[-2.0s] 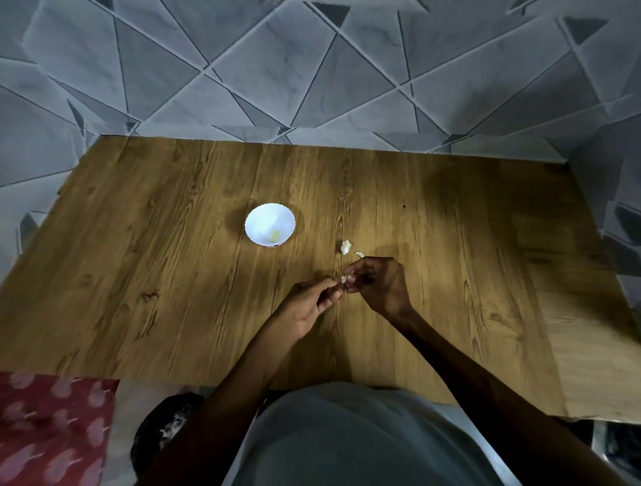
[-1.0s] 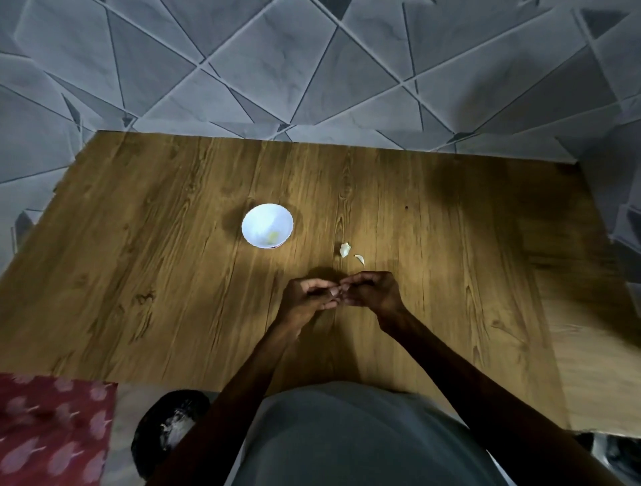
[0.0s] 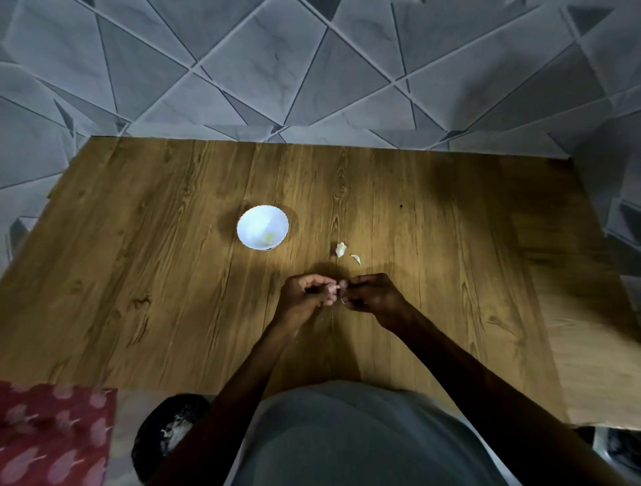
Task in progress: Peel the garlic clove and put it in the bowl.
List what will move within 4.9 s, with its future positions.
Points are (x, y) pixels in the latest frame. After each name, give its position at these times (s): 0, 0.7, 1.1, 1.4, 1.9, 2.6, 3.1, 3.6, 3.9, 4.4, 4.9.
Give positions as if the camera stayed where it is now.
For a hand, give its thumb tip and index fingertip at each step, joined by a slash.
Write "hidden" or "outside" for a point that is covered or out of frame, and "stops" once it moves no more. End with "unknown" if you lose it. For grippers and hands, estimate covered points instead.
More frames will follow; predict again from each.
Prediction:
small garlic clove: (338, 288) (336, 284) (336, 280) (335, 281) (336, 279) (337, 280) (336, 280) (323, 286) (313, 283) (304, 273) (304, 273)
left hand: (334, 288)/(335, 284) (331, 302)/(341, 293) (329, 280)/(334, 278) (326, 302)/(335, 288) (325, 277)/(335, 277) (330, 285)/(334, 283) (332, 283)/(335, 276) (321, 291)/(322, 283) (313, 287)/(314, 281) (297, 281)/(299, 274) (301, 294)/(305, 286)
right hand: (341, 292)/(340, 288) (342, 281)/(337, 281) (339, 283)/(335, 281) (340, 281)/(336, 279) (339, 285)/(332, 284) (342, 285)/(337, 284) (344, 283)/(342, 283) (351, 291)/(345, 294) (357, 294)/(347, 289) (339, 316)/(331, 306) (346, 314)/(341, 310)

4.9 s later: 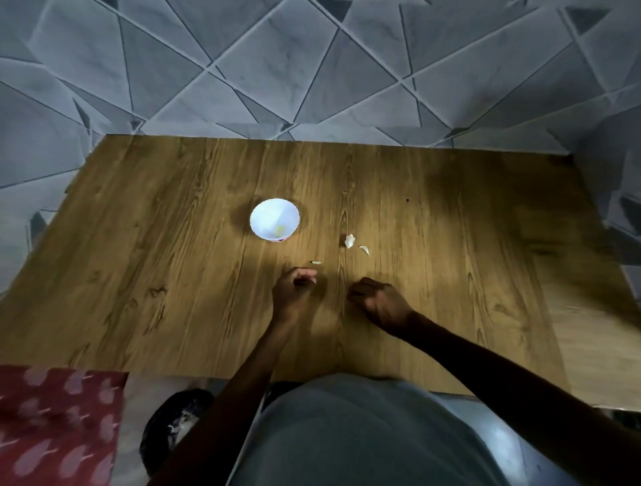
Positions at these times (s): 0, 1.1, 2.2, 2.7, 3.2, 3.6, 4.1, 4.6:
bunch of papery garlic peels: hidden (300, 290) (298, 303) (302, 299) (312, 294) (302, 291) (292, 299) (302, 297)
left hand: (312, 282)/(317, 275) (296, 275)/(310, 268) (296, 286)/(309, 280) (299, 284)/(315, 276) (314, 278)/(322, 274) (300, 275)/(313, 268) (290, 283)/(303, 276) (299, 282)/(313, 275)
right hand: (357, 301)/(351, 298) (353, 267)/(338, 255) (365, 285)/(359, 274) (351, 288)/(351, 267) (337, 276)/(324, 273) (352, 285)/(347, 281) (361, 286)/(357, 281) (355, 294)/(355, 273)

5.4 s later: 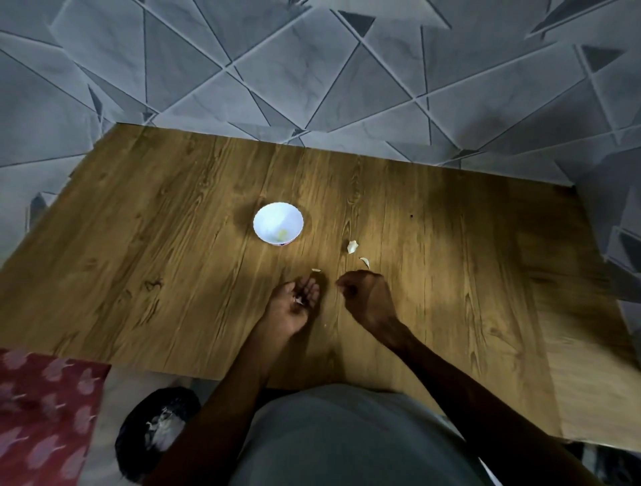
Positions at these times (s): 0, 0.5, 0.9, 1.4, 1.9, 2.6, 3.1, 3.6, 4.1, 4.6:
bunch of papery garlic peels: (299, 300) (292, 301) (278, 309) (260, 315) (276, 316) (281, 323) (282, 326) (298, 326) (297, 317) (266, 338)
left hand: (298, 285)/(311, 279) (289, 285)/(305, 279) (278, 293)/(291, 286) (262, 297)/(274, 290) (275, 299)/(289, 293) (279, 305)/(293, 298) (282, 308)/(297, 299) (300, 309)/(311, 306) (295, 298)/(310, 293) (266, 321)/(278, 313)
right hand: (346, 289)/(336, 288) (359, 298)/(351, 296) (321, 347)/(318, 340) (334, 347)/(326, 340) (328, 344)/(323, 331) (332, 332)/(325, 322) (330, 339)/(328, 321) (321, 313)/(318, 308) (341, 308)/(335, 304) (330, 353)/(327, 345)

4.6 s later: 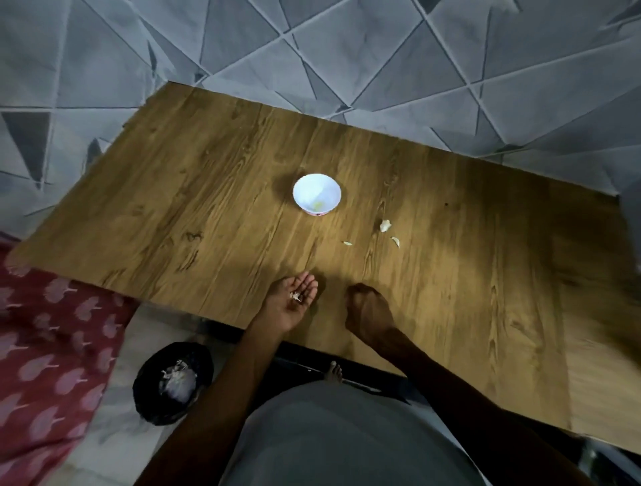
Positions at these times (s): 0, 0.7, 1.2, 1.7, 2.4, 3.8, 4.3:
bunch of papery garlic peels: (296, 298) (130, 384) hidden hidden hidden hidden hidden
left hand: (297, 282)/(310, 277) (124, 370)/(132, 360) (121, 400)/(137, 385) (91, 389)/(109, 381) (268, 270)/(274, 265) (323, 187)/(324, 191) (366, 251)/(368, 227)
right hand: (354, 321)/(352, 313) (114, 377)/(96, 382) (148, 399)/(147, 396) (122, 374)/(126, 372) (304, 279)/(295, 273) (400, 238)/(401, 234) (398, 239)/(404, 240)

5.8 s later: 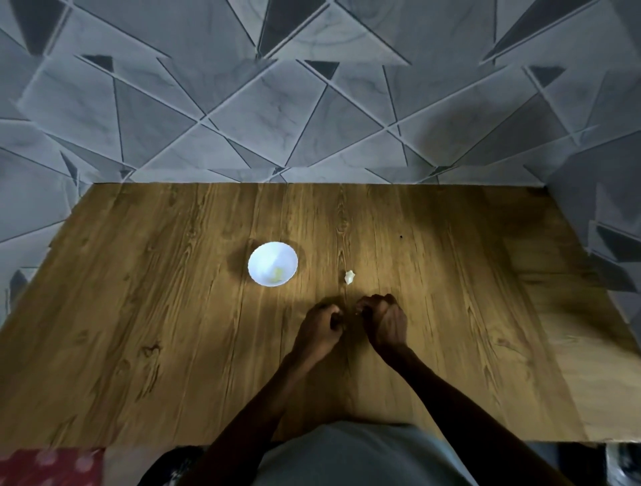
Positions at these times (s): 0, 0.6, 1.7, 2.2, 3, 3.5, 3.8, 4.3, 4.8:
curved garlic clove: hidden hidden (347, 299) (345, 298) (333, 299) (338, 300) (339, 302) (340, 297) (341, 296)
left hand: (344, 324)/(345, 314) (335, 318)/(332, 296) (337, 303)/(342, 301) (338, 298)/(339, 299) (332, 306)/(333, 302) (335, 301)/(337, 302) (335, 307)/(339, 309) (336, 302)/(339, 303) (336, 302)/(342, 303)
right hand: (361, 303)/(358, 310) (358, 305)/(358, 304) (354, 298)/(354, 301) (347, 299)/(349, 296) (344, 296)/(340, 297) (345, 295)/(343, 296) (346, 297)/(341, 298) (346, 291)/(343, 292) (349, 293)/(343, 289)

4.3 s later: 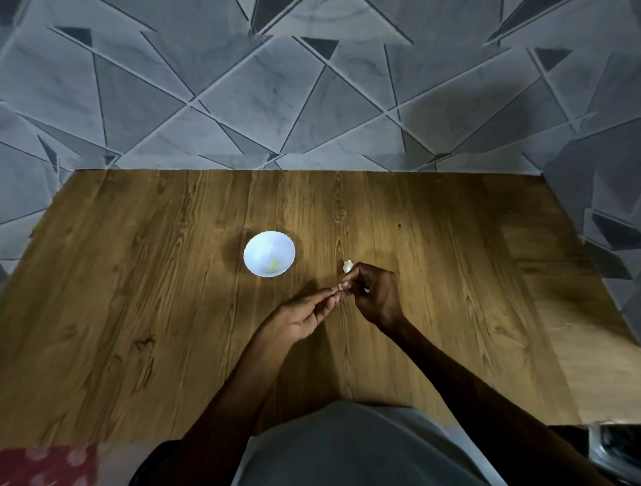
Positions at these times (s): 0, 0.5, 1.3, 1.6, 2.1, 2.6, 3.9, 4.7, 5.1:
left hand: (336, 292)/(339, 293) (336, 293)/(342, 294) (331, 300)/(336, 296) (332, 297)/(333, 294) (331, 291)/(334, 292) (337, 290)/(340, 289) (338, 311)/(337, 314) (338, 294)/(331, 283) (328, 307)/(331, 295)
right hand: (347, 281)/(344, 283) (349, 283)/(343, 280) (349, 298)/(349, 291) (348, 291)/(344, 287) (340, 293)/(334, 291) (349, 291)/(345, 282) (355, 288)/(351, 286) (349, 294)/(350, 285) (344, 292)/(356, 278)

